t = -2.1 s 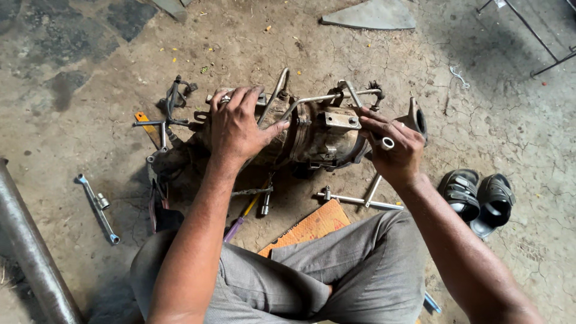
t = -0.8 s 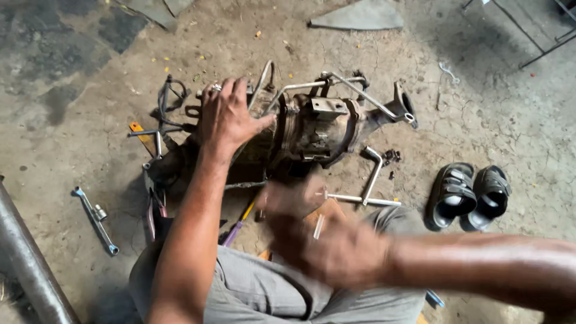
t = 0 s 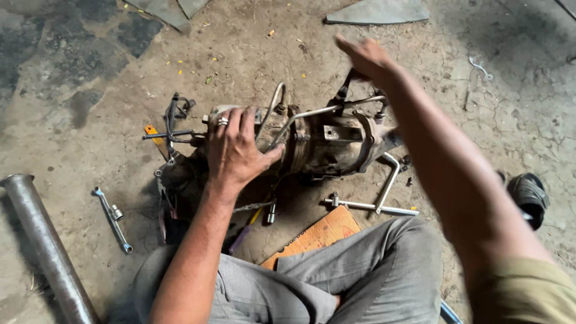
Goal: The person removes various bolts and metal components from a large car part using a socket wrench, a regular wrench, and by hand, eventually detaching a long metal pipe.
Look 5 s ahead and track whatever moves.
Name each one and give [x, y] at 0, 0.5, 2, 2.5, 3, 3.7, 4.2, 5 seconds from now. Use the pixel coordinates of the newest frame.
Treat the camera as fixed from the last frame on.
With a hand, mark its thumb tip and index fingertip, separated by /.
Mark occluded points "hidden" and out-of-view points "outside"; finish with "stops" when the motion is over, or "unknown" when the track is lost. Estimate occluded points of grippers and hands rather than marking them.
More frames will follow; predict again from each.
long offset ring wrench: [347, 81] [378, 117] [293, 91] [367, 71] [384, 125] [401, 92] [336, 172] [334, 215]
left hand: [280, 146]/[254, 106] [280, 144]/[253, 105] [283, 148]/[254, 111] [281, 146]/[254, 108] [280, 148]/[253, 113] [266, 128]/[255, 111] [270, 122]/[256, 105] [278, 128]/[261, 108]
right hand: [341, 38]/[355, 64] [421, 106]/[421, 104] [305, 97]/[309, 92] [367, 61]/[369, 68] [388, 113]/[390, 110] [414, 85]/[414, 92] [350, 193]/[342, 184] [341, 96]/[357, 96]

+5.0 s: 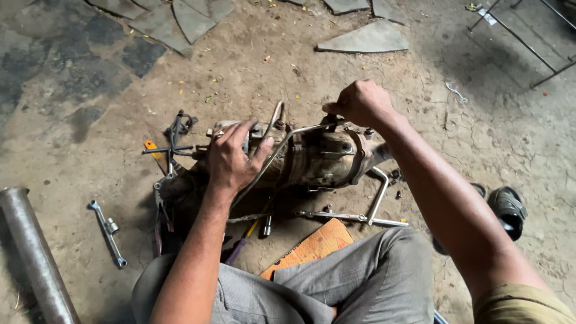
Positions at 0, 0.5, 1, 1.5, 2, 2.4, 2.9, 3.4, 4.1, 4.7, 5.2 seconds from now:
left hand: [270, 137]/[253, 120] [269, 141]/[251, 122] [268, 141]/[250, 122] [262, 135]/[252, 122] [264, 135]/[252, 122] [263, 136]/[250, 121] [251, 130]/[250, 120] [255, 133]/[249, 119] [273, 156]/[269, 135] [272, 158]/[267, 141] [272, 159]/[266, 144]
right hand: [326, 109]/[341, 109] [335, 113]/[346, 114] [334, 110]/[329, 101] [333, 112]/[325, 104] [333, 112]/[323, 105] [332, 112]/[338, 109] [329, 113]/[335, 107] [336, 113]/[330, 108] [331, 111]/[340, 110] [328, 115]/[332, 111] [383, 127]/[370, 120]

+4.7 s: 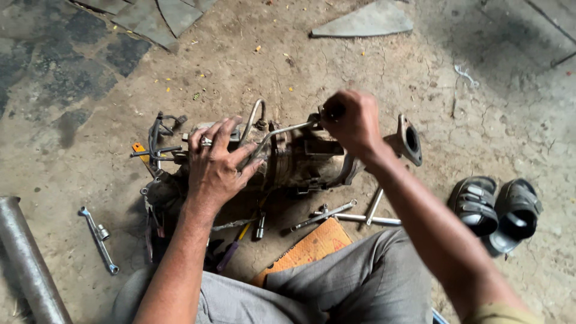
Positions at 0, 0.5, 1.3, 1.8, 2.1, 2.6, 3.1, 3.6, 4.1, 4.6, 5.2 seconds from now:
large rusty exhaust assembly: [272, 160] [271, 160] [275, 153] [280, 156] [293, 148] [302, 145] [299, 148] [295, 148] [278, 147] [268, 150] [263, 146]
L-shaped socket wrench: [376, 200] [376, 200] [376, 200] [376, 200] [376, 200] [376, 200] [376, 200] [376, 200] [376, 200] [382, 189] [418, 202]
left hand: [260, 163]/[253, 145] [260, 164]/[253, 148] [258, 151]/[246, 144] [370, 128]/[373, 102] [345, 119]/[345, 119] [359, 117]/[346, 109] [348, 123]/[355, 104] [339, 129]/[334, 97] [345, 120]/[331, 83] [349, 127]/[328, 91] [347, 120]/[329, 81]
right hand: [324, 114]/[328, 109] [386, 126]/[372, 118] [419, 147]/[434, 128] [400, 133]/[415, 119] [401, 133]/[415, 118] [402, 132]/[415, 118] [398, 133]/[413, 118] [399, 133]/[415, 116] [436, 142]/[427, 134] [361, 194]/[369, 196] [408, 212]/[403, 204]

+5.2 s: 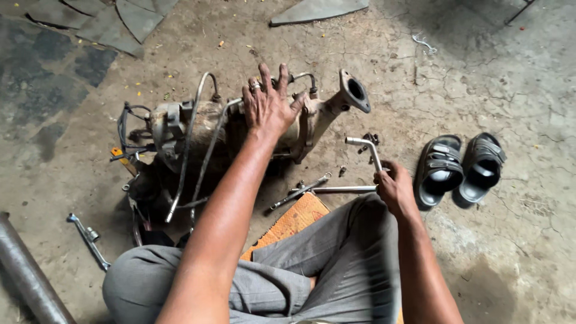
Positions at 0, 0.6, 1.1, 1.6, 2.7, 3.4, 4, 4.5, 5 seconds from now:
large rusty exhaust assembly: [234, 131] [235, 132] [238, 131] [240, 133] [242, 140] [237, 132] stops
long offset ring wrench: [300, 193] [300, 193] [300, 193] [300, 193] [300, 193] [302, 201] [321, 198] [321, 163] [350, 140]
L-shaped socket wrench: [375, 157] [358, 145] [359, 163] [360, 152] [400, 166] [397, 184] stops
left hand: [305, 96]/[282, 63] [296, 96]/[275, 69] [302, 108]/[273, 73] [295, 110]/[277, 96] [308, 125]/[283, 83] [299, 101]/[273, 76] [301, 100]/[275, 72] [300, 100]/[275, 74] [304, 102]/[280, 73]
right hand: [379, 175]/[375, 169] [358, 160]/[358, 148] [359, 179]/[359, 168] [361, 169]/[363, 154] [404, 179]/[400, 169] [308, 190]/[321, 192] [307, 180]/[323, 186] [313, 167]/[321, 172] [358, 165]/[357, 155]

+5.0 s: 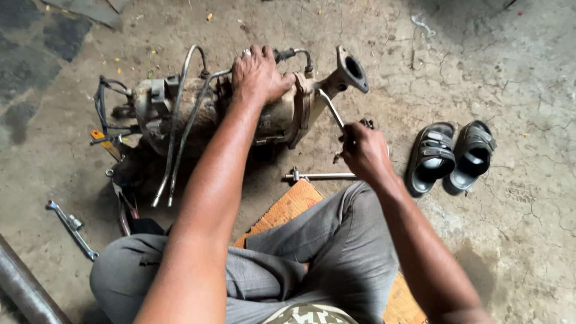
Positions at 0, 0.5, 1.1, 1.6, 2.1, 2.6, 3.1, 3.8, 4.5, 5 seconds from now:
large rusty exhaust assembly: [220, 112] [223, 120] [226, 115] [230, 124] [226, 125] [230, 123] [233, 136] [223, 144] [229, 125] [238, 133]
long offset ring wrench: [338, 121] [339, 112] [335, 112] [342, 133] [344, 141] [344, 141] [335, 158] stops
left hand: [292, 82]/[265, 50] [292, 84]/[263, 56] [297, 85]/[268, 57] [301, 100]/[274, 63] [298, 91]/[270, 61] [301, 96]/[271, 66] [302, 109]/[277, 84] [295, 100]/[271, 75] [299, 101]/[278, 82] [305, 104]/[280, 74]
right hand: [347, 147]/[346, 137] [343, 121]/[341, 122] [325, 120]/[341, 125] [323, 150]/[356, 153] [346, 140]/[385, 119] [370, 120]/[410, 86] [322, 162]/[367, 137] [357, 134]/[400, 110] [364, 152]/[410, 135] [320, 161]/[353, 154]

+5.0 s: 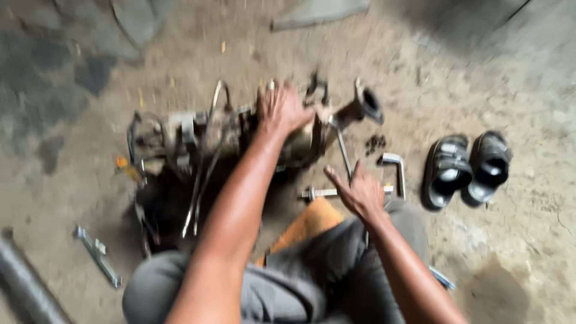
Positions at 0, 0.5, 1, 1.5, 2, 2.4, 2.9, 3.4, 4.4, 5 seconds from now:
large rusty exhaust assembly: [245, 140] [233, 105] [230, 131] [229, 136] [230, 131] [228, 130] [228, 132] [234, 133] [223, 137] [226, 129]
long offset ring wrench: [345, 155] [340, 121] [332, 141] [336, 149] [347, 135] [348, 125] [339, 137] [349, 142] [331, 138] [334, 130]
left hand: [311, 105]/[283, 77] [313, 86]/[284, 67] [299, 96]/[270, 68] [298, 96]/[268, 68] [301, 106]/[271, 70] [299, 110]/[271, 71] [299, 113]/[273, 66] [301, 112]/[277, 64] [285, 113]/[265, 88] [289, 108]/[268, 72]
right hand: [331, 162]/[363, 153] [324, 167]/[337, 155] [331, 158]/[333, 157] [337, 165]/[338, 157] [355, 148]/[359, 150] [358, 140]/[361, 150] [343, 160]/[351, 157] [351, 139]/[371, 133] [339, 156]/[342, 162] [342, 151]/[343, 142]

